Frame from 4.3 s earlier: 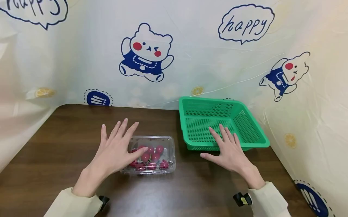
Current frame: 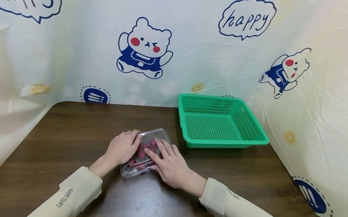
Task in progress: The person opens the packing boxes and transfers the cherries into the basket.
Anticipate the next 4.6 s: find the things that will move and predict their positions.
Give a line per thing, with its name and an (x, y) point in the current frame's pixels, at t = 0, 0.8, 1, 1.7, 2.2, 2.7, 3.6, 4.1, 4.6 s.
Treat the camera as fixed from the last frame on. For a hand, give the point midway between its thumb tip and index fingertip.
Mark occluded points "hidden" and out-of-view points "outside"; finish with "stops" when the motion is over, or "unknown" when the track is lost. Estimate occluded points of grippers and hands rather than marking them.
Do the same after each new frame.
left hand: (136, 136) (132, 137) (131, 138) (134, 145) (141, 153) (145, 152) (148, 158) stops
right hand: (143, 159) (140, 156) (141, 153) (143, 151) (147, 149) (151, 141) (152, 141) (154, 141) (157, 149)

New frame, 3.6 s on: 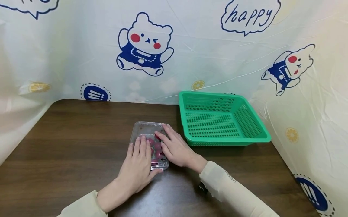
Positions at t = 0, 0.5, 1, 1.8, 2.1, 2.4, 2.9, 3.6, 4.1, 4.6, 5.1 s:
right hand: (153, 139) (155, 140) (159, 147) (162, 151) (164, 151) (166, 151) (163, 156) (163, 158) stops

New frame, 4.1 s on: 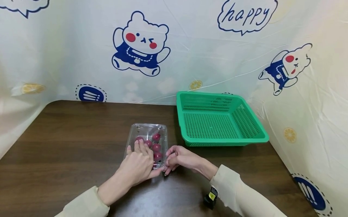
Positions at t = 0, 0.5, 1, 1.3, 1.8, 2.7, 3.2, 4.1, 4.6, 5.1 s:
left hand: (149, 157) (149, 157) (150, 157) (151, 158) (150, 156) (155, 153) (160, 151) (152, 143) (143, 134) (129, 135)

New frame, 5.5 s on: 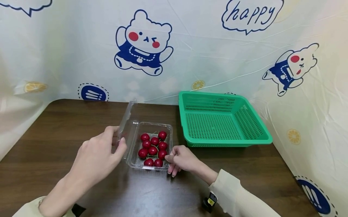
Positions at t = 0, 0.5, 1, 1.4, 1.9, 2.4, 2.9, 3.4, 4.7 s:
left hand: (116, 135) (95, 142) (91, 146) (87, 153) (87, 159) stops

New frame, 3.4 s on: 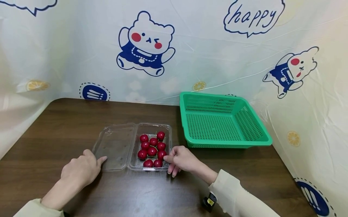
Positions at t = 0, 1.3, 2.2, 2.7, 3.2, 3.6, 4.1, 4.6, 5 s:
left hand: (90, 161) (90, 160) (100, 144) (116, 142) (126, 141) (126, 145) stops

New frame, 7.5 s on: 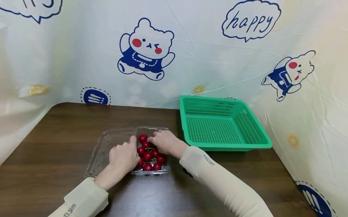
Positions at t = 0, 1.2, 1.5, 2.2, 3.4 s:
red cherry: hidden (162, 129) (167, 126) (179, 118) (202, 116)
right hand: (149, 146) (154, 133) (159, 129) (171, 121) (194, 118)

